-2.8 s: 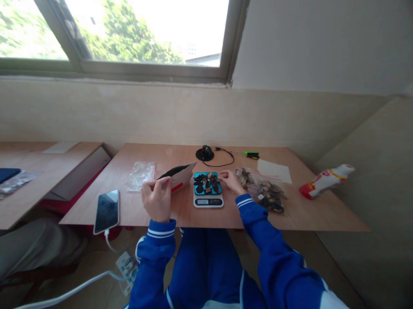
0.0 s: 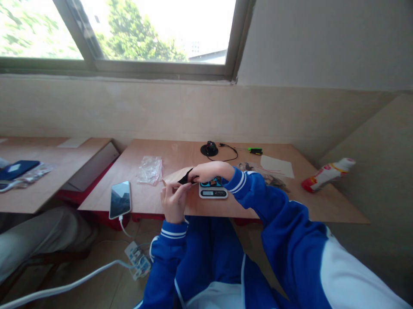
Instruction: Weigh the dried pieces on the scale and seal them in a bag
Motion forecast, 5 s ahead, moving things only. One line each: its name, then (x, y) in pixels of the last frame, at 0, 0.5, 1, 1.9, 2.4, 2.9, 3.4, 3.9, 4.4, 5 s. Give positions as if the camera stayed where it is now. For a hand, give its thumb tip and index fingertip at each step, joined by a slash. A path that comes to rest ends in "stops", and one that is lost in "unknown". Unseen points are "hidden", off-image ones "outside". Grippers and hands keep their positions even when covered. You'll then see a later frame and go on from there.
brown paper pouch with red label: (177, 179) (178, 178) (181, 175) (178, 150) (178, 153) stops
small pinch of dried slices: hidden (196, 175) (192, 173) (205, 166) (208, 168) (213, 168) hidden hidden hidden hidden
left hand: (186, 187)/(190, 184) (184, 186)/(187, 183) (185, 184)/(185, 180) (165, 146)/(162, 141) (201, 168)/(204, 164) (202, 171)/(207, 170) (193, 179)/(197, 177) (184, 190)/(189, 189) (174, 192)/(173, 184) (176, 183)/(175, 177)
right hand: (196, 181)/(191, 187) (198, 181)/(189, 182) (200, 171)/(194, 168) (207, 165)/(205, 164) (210, 167)/(205, 167) (214, 163)/(211, 163) (220, 167)/(218, 167) (229, 168)/(225, 168) (250, 216)/(244, 215) (225, 187)/(224, 183)

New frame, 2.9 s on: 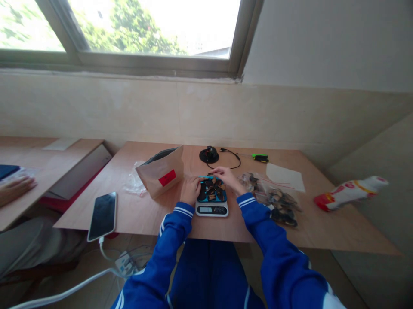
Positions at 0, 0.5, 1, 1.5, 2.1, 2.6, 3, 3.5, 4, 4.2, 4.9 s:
clear zip bag: hidden hidden hidden hidden hidden hidden hidden (138, 178) (124, 178) (124, 189) (160, 206)
dark dried slice: hidden hidden hidden hidden hidden hidden hidden hidden (219, 194) (215, 195) (241, 218)
left hand: (200, 183)/(205, 181) (187, 195)/(193, 192) (176, 210)/(182, 207) (164, 210)/(165, 200) (169, 196)/(168, 189) (164, 219)/(167, 214) (148, 196)/(143, 188) (148, 190)/(148, 188) (132, 194)/(129, 190) (134, 205)/(128, 204) (148, 220)/(151, 220)
right hand: (213, 173)/(210, 173) (220, 178)/(217, 177) (231, 181)/(225, 180) (254, 243)/(247, 238) (225, 203)/(224, 198) (225, 201)/(226, 196) (229, 199)/(227, 192) (223, 189)/(222, 184) (218, 198)/(218, 190) (213, 199)/(212, 196) (237, 218)/(235, 211)

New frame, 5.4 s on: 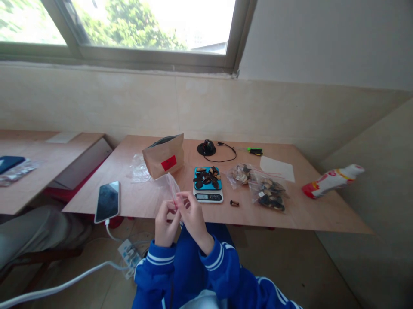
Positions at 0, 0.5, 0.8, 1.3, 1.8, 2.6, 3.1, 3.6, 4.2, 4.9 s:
left hand: (181, 209)/(178, 212) (162, 196)/(155, 196) (158, 191)/(154, 186) (164, 188)/(162, 186) (165, 189)/(163, 187) (164, 189)/(162, 188) (162, 190)/(161, 189) stops
right hand: (178, 199)/(176, 198) (197, 188)/(194, 185) (224, 184)/(220, 183) (228, 193)/(224, 191) (227, 194)/(223, 189) (214, 173)/(208, 170) (217, 167)/(213, 168) (236, 199)/(232, 197) (235, 206)/(231, 204) (233, 205)/(230, 204)

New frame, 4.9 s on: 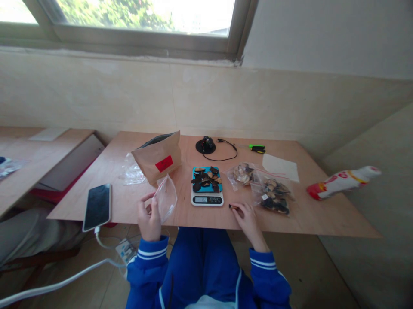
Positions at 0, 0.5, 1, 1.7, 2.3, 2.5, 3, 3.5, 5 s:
dark dried slice: (233, 207) (212, 190) hidden hidden hidden hidden hidden hidden hidden
tan dried slice: hidden hidden hidden hidden hidden (219, 187) (225, 181) (235, 200) (235, 200)
right hand: (234, 208)/(231, 206) (210, 191)/(207, 191) (233, 203)/(228, 199) (242, 216)/(237, 213) (239, 210)/(234, 207) (229, 191)/(224, 186) (226, 183)/(224, 180) (241, 204)/(237, 199) (243, 207)/(240, 202)

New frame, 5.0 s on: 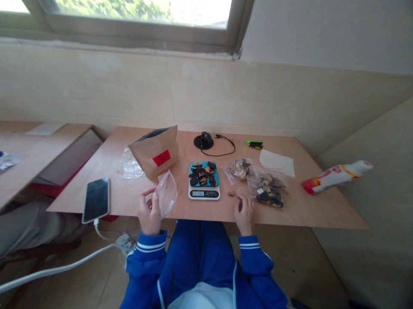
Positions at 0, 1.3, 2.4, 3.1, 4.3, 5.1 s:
clear zip bag: (166, 193) (178, 172) (180, 172) (174, 174) (179, 174) (174, 176)
bunch of dark dried slices: (203, 174) (201, 173) (183, 172) (174, 177) stops
small bunch of dark dried slices: hidden hidden (211, 173) (201, 168) (190, 169) (177, 175)
left hand: (156, 193)/(156, 191) (171, 167)/(170, 166) (172, 167)/(172, 170) (160, 170)/(161, 174) (169, 172)/(169, 174) (166, 175)/(167, 176)
right hand: (239, 201)/(236, 196) (196, 177)/(195, 169) (179, 175)/(177, 171) (206, 172)/(205, 165) (192, 172)/(187, 171) (175, 166)/(171, 166)

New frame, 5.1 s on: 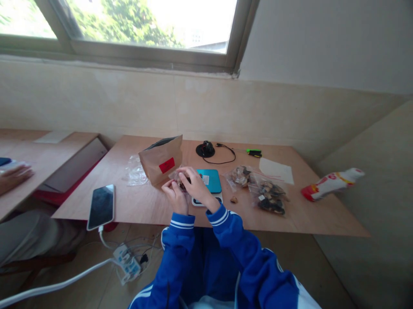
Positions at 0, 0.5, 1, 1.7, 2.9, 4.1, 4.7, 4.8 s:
clear zip bag: (179, 182) (179, 182) (181, 184) (200, 193) (210, 186) (209, 195) (207, 199) (207, 199)
bunch of dark dried slices: (181, 185) (180, 185) (182, 185) (203, 197) (210, 190) (209, 199) (207, 206) (208, 205)
left hand: (172, 182)/(172, 183) (166, 183)/(167, 184) (171, 185)/(171, 184) (177, 192)/(174, 186) (187, 173)/(186, 174) (186, 183)/(185, 182) (201, 188)/(200, 187) (202, 189)/(201, 188)
right hand: (182, 173)/(177, 172) (199, 179)/(198, 178) (191, 178)/(191, 166) (216, 187)/(209, 187) (237, 174)/(225, 174) (242, 188)/(231, 189) (207, 191)/(206, 190) (208, 190)/(207, 190)

